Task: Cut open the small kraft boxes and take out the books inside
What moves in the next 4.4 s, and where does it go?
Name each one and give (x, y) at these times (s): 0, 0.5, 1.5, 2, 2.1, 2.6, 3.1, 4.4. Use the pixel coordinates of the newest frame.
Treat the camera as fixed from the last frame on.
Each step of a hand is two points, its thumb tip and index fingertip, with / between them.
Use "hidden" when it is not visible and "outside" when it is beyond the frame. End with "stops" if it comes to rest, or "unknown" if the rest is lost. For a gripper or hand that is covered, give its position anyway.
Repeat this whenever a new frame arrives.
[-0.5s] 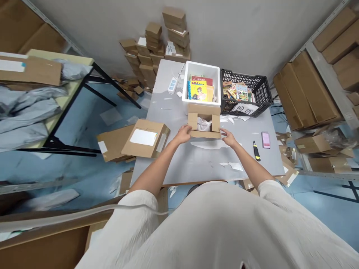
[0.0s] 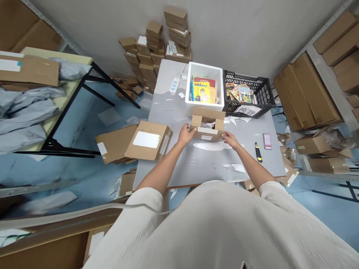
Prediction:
open kraft box with packing paper: (208, 126) (209, 125) (123, 133) (101, 157) (113, 161) (103, 187) stops
taped kraft box with white labels: (149, 141) (149, 141) (149, 141) (149, 141) (149, 141) (152, 141) (152, 141) (216, 137)
left hand: (195, 130)/(192, 127) (197, 135)/(196, 132) (93, 185)/(74, 182) (60, 220)/(33, 219) (77, 212)/(53, 208) (133, 170)/(131, 161) (154, 163)/(151, 155) (205, 152)/(205, 144)
right hand: (221, 135)/(221, 132) (226, 134)/(226, 132) (154, 147)/(154, 138) unknown

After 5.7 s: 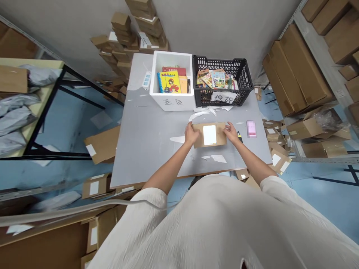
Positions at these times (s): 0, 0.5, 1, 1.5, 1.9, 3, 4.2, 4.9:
taped kraft box with white labels: (210, 134) (208, 133) (210, 133) (210, 133) (210, 137) (215, 131) (191, 128) (200, 129)
right hand: (222, 129)/(226, 121) (223, 132)/(226, 132) (223, 132)/(225, 124) (226, 131)/(227, 130) (225, 136)/(225, 134) (230, 134)/(230, 133) (202, 131)/(202, 126) (213, 130)/(214, 123)

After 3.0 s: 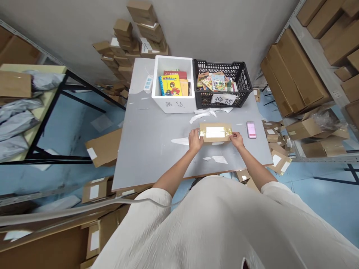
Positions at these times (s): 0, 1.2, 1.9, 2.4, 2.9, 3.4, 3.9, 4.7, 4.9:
taped kraft box with white labels: (215, 132) (195, 128) (203, 129) (224, 126) (214, 130) (209, 133) stops
black and yellow utility knife: (241, 141) (241, 141) (241, 141) (241, 141) (241, 141) (240, 140) (239, 140) (232, 125) (216, 129)
left hand: (201, 137)/(201, 130) (184, 133)/(187, 129) (193, 134)/(195, 129) (219, 133)/(221, 128) (204, 135)/(204, 129) (197, 141)/(196, 135) (206, 146)/(207, 137) (206, 148)/(209, 138) (207, 149)/(210, 138)
right hand: (230, 135)/(231, 134) (203, 132)/(203, 127) (213, 131)/(215, 124) (237, 126)/(237, 121) (226, 133)/(225, 131) (239, 145)/(241, 142) (238, 145)/(241, 142) (232, 127)/(231, 127) (216, 132)/(215, 129)

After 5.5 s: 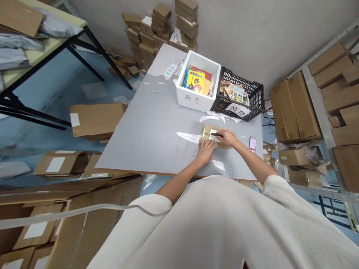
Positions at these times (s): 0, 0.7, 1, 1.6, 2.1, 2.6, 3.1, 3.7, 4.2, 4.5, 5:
black and yellow utility knife: (217, 134) (216, 133) (215, 133) (216, 133) (219, 134) (229, 137) (241, 141) (245, 146) (242, 142) (239, 140) (241, 148)
left hand: (211, 152)/(217, 144) (210, 151)/(217, 143) (211, 151)/(217, 142) (210, 151)/(217, 142) (210, 151)/(216, 142) (214, 149)/(217, 139) (213, 149)/(216, 140) (221, 147)/(224, 139) (218, 147)/(222, 139) (218, 147)/(222, 139) (221, 145)/(224, 135)
right hand: (217, 136)/(215, 135) (216, 135)/(216, 135) (216, 135)/(216, 134) (217, 135)/(216, 135) (221, 136)/(220, 136) (230, 138)/(229, 139) (243, 143)/(242, 143) (244, 148)/(242, 148) (241, 145)/(238, 144) (238, 143)/(235, 143) (239, 149)/(240, 152)

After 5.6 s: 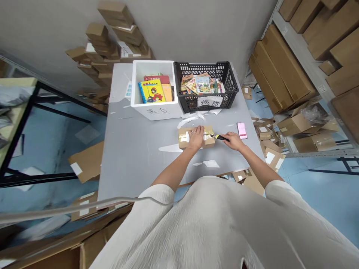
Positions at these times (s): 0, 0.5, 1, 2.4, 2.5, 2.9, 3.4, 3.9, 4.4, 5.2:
black and yellow utility knife: (222, 138) (228, 130) (212, 128) (219, 131) (220, 130) (219, 139) (224, 136) (223, 134) (221, 136) (226, 135)
left hand: (202, 138)/(205, 126) (202, 139)/(205, 127) (202, 144)/(200, 134) (210, 148)/(211, 132) (206, 150)/(213, 134) (206, 149)/(210, 139) (204, 147)/(209, 138) (204, 148)/(209, 139) (204, 148)/(209, 140) (204, 141)/(207, 129)
right hand: (223, 140)/(220, 135) (228, 134)/(226, 129) (213, 132)/(211, 127) (217, 134)/(219, 132) (218, 133)/(220, 132) (215, 138)/(219, 138) (222, 135)/(224, 138) (223, 135)/(222, 134) (224, 137)/(222, 138) (226, 137)/(226, 137)

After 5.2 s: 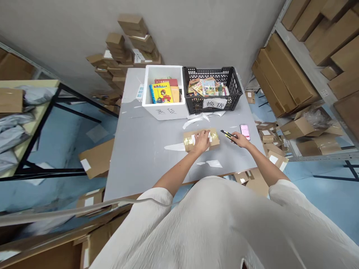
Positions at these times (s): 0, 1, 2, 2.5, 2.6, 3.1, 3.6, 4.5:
taped kraft box with white labels: (201, 140) (201, 139) (202, 140) (202, 140) (207, 142) (208, 137) (210, 141) (209, 140)
black and yellow utility knife: (229, 135) (225, 140) (224, 136) (220, 135) (223, 132) (225, 136) (229, 133) (214, 136)
left hand: (208, 141)/(211, 130) (207, 136)/(209, 130) (204, 150)/(200, 136) (195, 147)/(190, 138) (197, 145)/(192, 136) (197, 146)/(193, 135) (198, 143)/(192, 133) (204, 149)/(207, 148)
right hand: (230, 137)/(230, 138) (226, 142)/(223, 138) (222, 139)/(223, 136) (218, 138)/(219, 136) (221, 135)/(223, 134) (225, 139)/(226, 138) (228, 135)/(228, 134) (215, 136)/(214, 137)

